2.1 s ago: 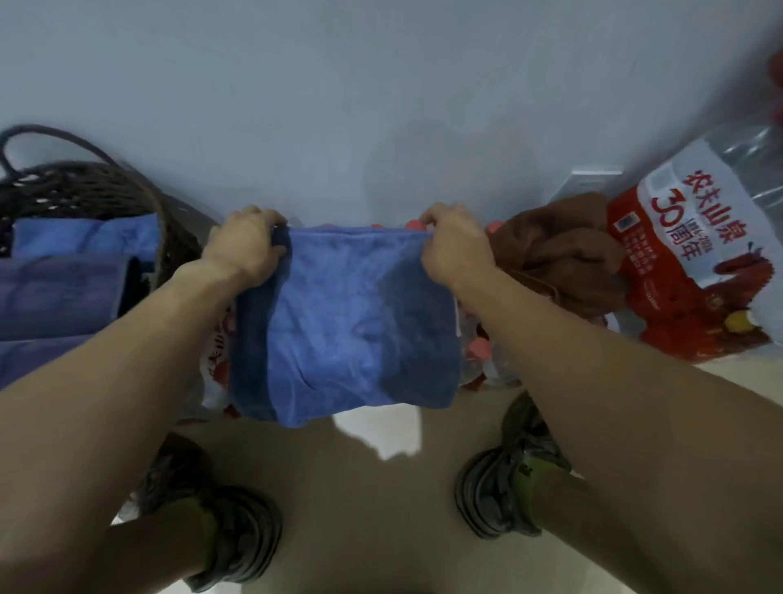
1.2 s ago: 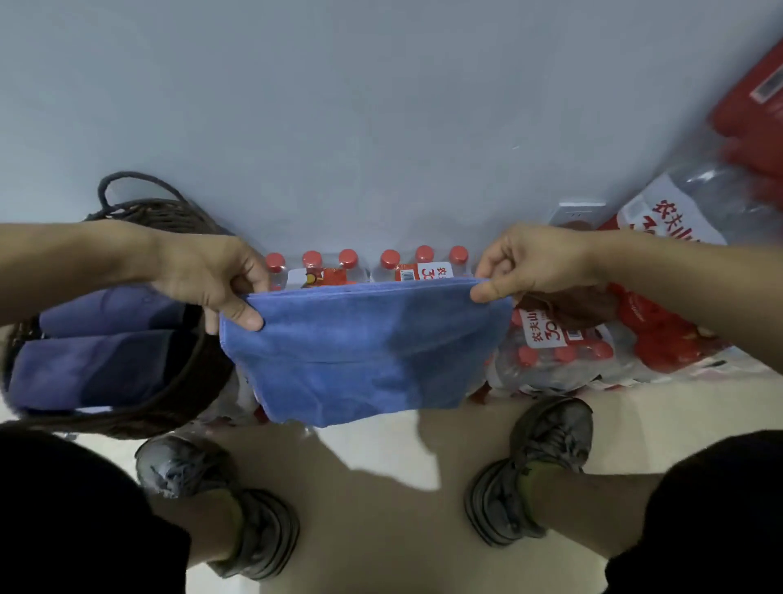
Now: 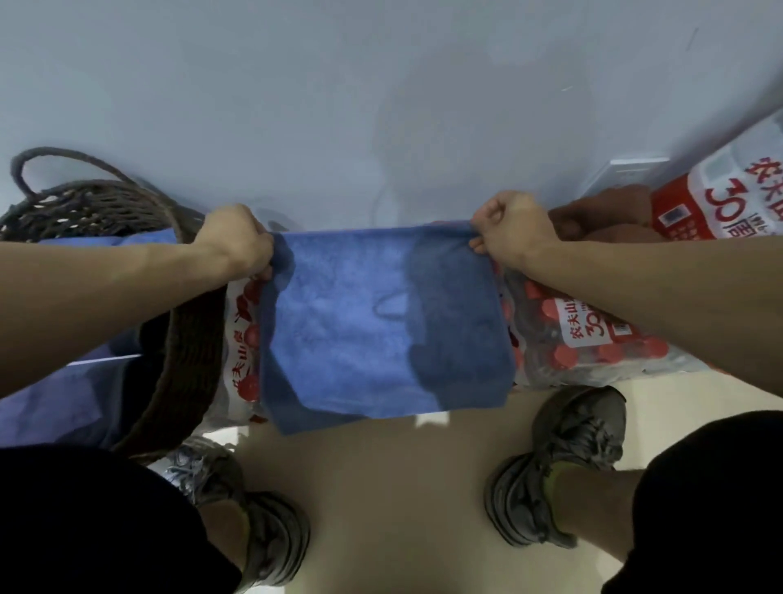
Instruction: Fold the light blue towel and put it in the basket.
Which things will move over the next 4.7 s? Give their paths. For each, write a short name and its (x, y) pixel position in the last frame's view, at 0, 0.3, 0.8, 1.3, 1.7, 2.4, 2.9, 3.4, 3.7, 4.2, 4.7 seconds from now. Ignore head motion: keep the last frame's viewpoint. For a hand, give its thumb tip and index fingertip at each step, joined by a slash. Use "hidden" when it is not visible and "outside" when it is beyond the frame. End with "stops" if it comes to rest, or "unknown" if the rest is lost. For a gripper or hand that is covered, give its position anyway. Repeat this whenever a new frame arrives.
light blue towel: (385, 322) (381, 318) (386, 319) (384, 316) (376, 313) (377, 320) (379, 315) (368, 308) (382, 302) (404, 334) (415, 332)
left hand: (263, 240)/(265, 261) (291, 258)/(267, 214) (318, 420)/(319, 336) (398, 409)/(409, 346) (457, 384)/(465, 340) (464, 397)/(466, 341) (493, 410)/(481, 360) (457, 333)/(436, 359) (448, 380)/(426, 355) (339, 418)/(318, 414) (304, 309)/(303, 324)
right hand: (480, 223)/(479, 225) (474, 228)/(471, 202) (484, 386)/(475, 335) (493, 371)/(517, 360) (494, 377)/(501, 359) (484, 405)/(508, 401) (472, 346)/(464, 352) (452, 348)/(457, 321) (460, 294)/(493, 297) (510, 276)/(500, 293) (513, 273)/(494, 279)

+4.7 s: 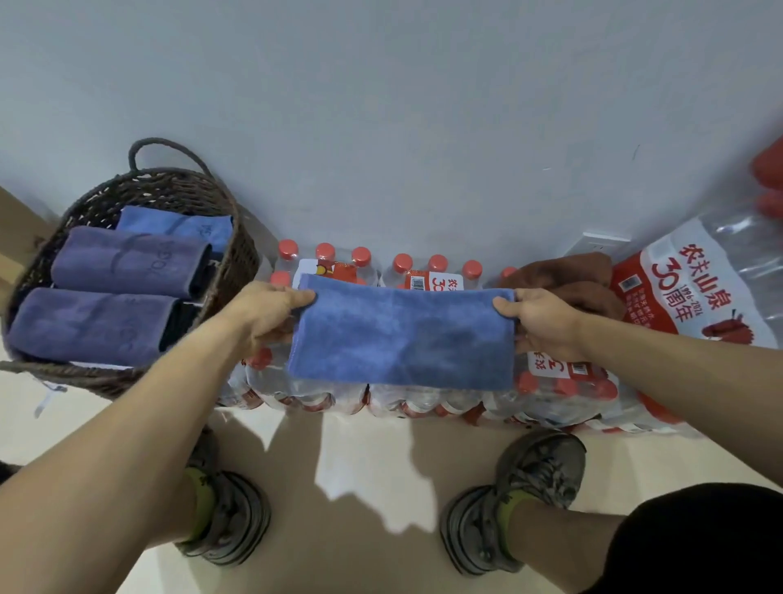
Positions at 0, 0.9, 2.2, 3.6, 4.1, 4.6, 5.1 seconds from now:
light blue towel: (404, 334) (399, 336) (400, 329) (395, 335) (397, 337) (445, 323) (424, 320)
left hand: (317, 297)/(313, 310) (317, 304)/(303, 322) (359, 332)/(329, 295) (368, 315)/(363, 304) (372, 344)/(351, 329) (425, 320)/(417, 301) (415, 368)/(417, 351)
right hand: (490, 299)/(476, 304) (479, 320)/(489, 325) (471, 306)/(480, 304) (413, 306)/(409, 289) (404, 320)/(436, 295) (481, 326)/(497, 364) (481, 368)/(454, 328)

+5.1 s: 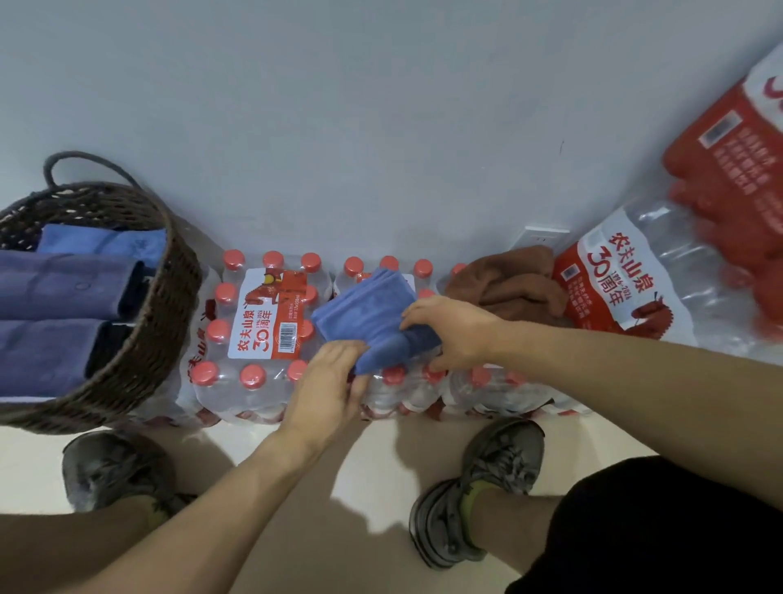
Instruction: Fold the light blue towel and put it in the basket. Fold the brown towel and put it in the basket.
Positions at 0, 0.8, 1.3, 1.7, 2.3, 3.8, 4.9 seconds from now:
light blue towel: (373, 322) (360, 349) (372, 358) (396, 363) (225, 309) (9, 210) hidden
left hand: (366, 371)/(368, 354) (324, 340)/(312, 347) (345, 366)/(334, 377) (377, 364)/(356, 374) (238, 296)/(253, 282) (25, 214)/(35, 204) (469, 307)/(468, 308)
right hand: (432, 366)/(405, 328) (384, 313)/(398, 315) (392, 317)/(401, 316) (424, 335)/(422, 320) (299, 331)/(287, 311) (136, 203)/(136, 191) (514, 333)/(522, 328)

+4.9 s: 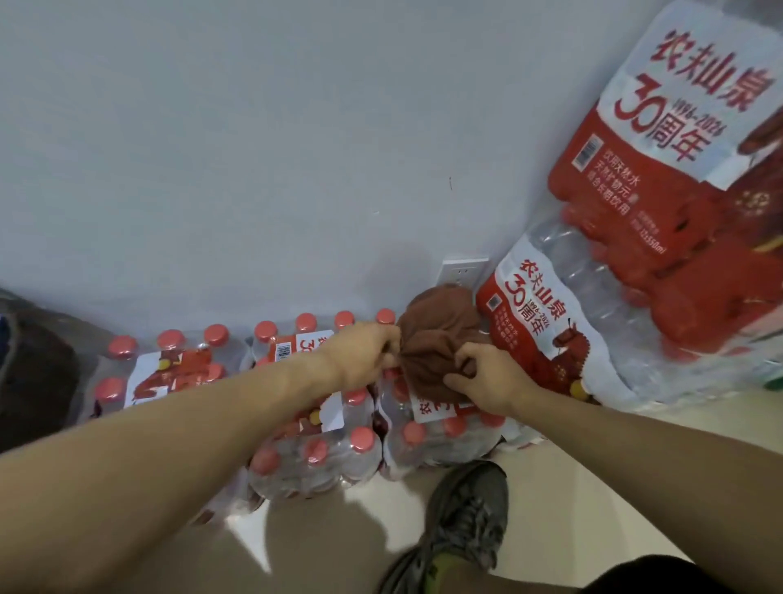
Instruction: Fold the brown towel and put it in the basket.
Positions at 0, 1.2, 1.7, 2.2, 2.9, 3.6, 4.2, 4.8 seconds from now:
brown towel: (438, 340) (162, 350) (199, 388) (170, 356) (144, 415) (253, 343) (219, 350) (248, 331)
left hand: (391, 359)/(390, 360) (6, 239)/outside (138, 344)/(157, 271) (29, 192)/(78, 265) (104, 246)/(123, 295) (144, 279)/(142, 314) (117, 255)/(147, 280) (115, 242)/(109, 261)
right hand: (444, 378)/(452, 370) (146, 220)/(126, 286) (117, 239)/(125, 317) (173, 313)/(196, 326) (103, 315)/(130, 263) (299, 177)/(313, 198) (173, 232)/(211, 246) (272, 204)/(306, 188)

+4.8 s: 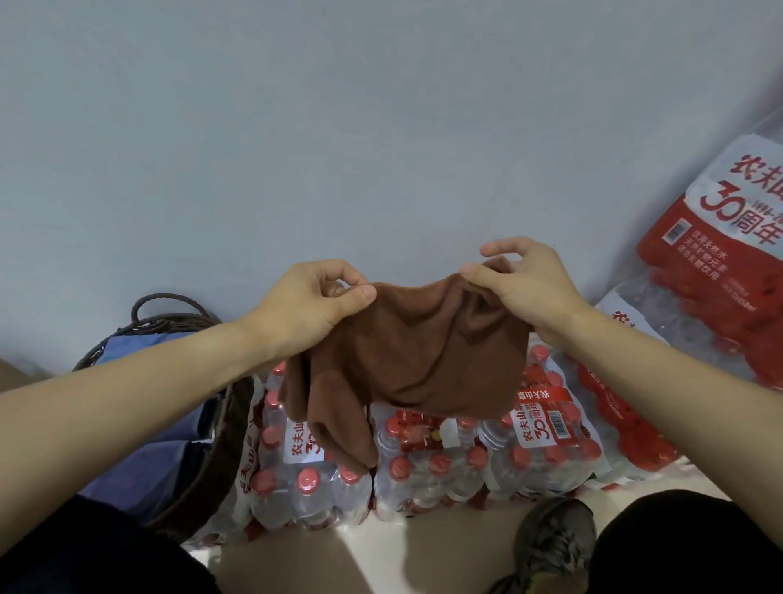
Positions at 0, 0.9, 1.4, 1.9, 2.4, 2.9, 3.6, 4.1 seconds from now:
brown towel: (410, 355) (420, 363) (422, 350) (403, 367) (380, 382) (386, 393) (360, 350) (356, 346)
left hand: (376, 288)/(370, 300) (376, 302)/(351, 324) (347, 264)/(352, 285) (371, 276)/(381, 286) (383, 287)/(382, 298) (393, 312)/(393, 289) (353, 233)/(361, 236) (287, 238)/(296, 240)
right hand: (461, 266)/(476, 255) (479, 278)/(483, 288) (484, 277)/(489, 288) (437, 301)/(424, 295) (397, 303)/(404, 302) (399, 333)/(381, 294) (386, 341)/(390, 326) (457, 364)/(457, 361)

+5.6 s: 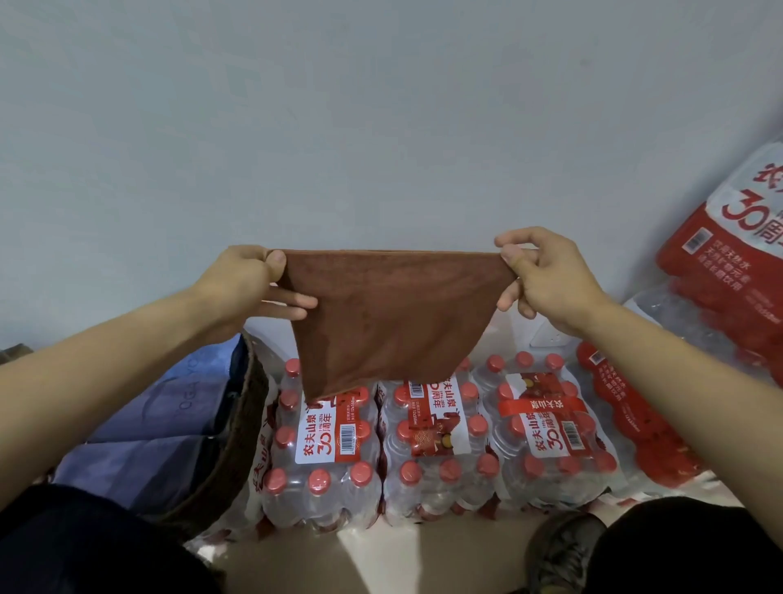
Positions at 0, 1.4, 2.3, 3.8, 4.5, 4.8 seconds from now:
brown towel: (391, 316) (390, 435) (382, 414) (478, 426) (433, 438) (428, 437)
left hand: (281, 255)/(299, 273) (302, 472)/(302, 475) (304, 382)/(302, 386) (469, 429)/(461, 397) (423, 432)/(410, 413) (402, 434)/(403, 405)
right hand: (505, 245)/(496, 249) (487, 457)/(493, 470) (441, 362)/(455, 369) (536, 433)/(509, 397) (456, 429)/(449, 387) (442, 448)/(426, 399)

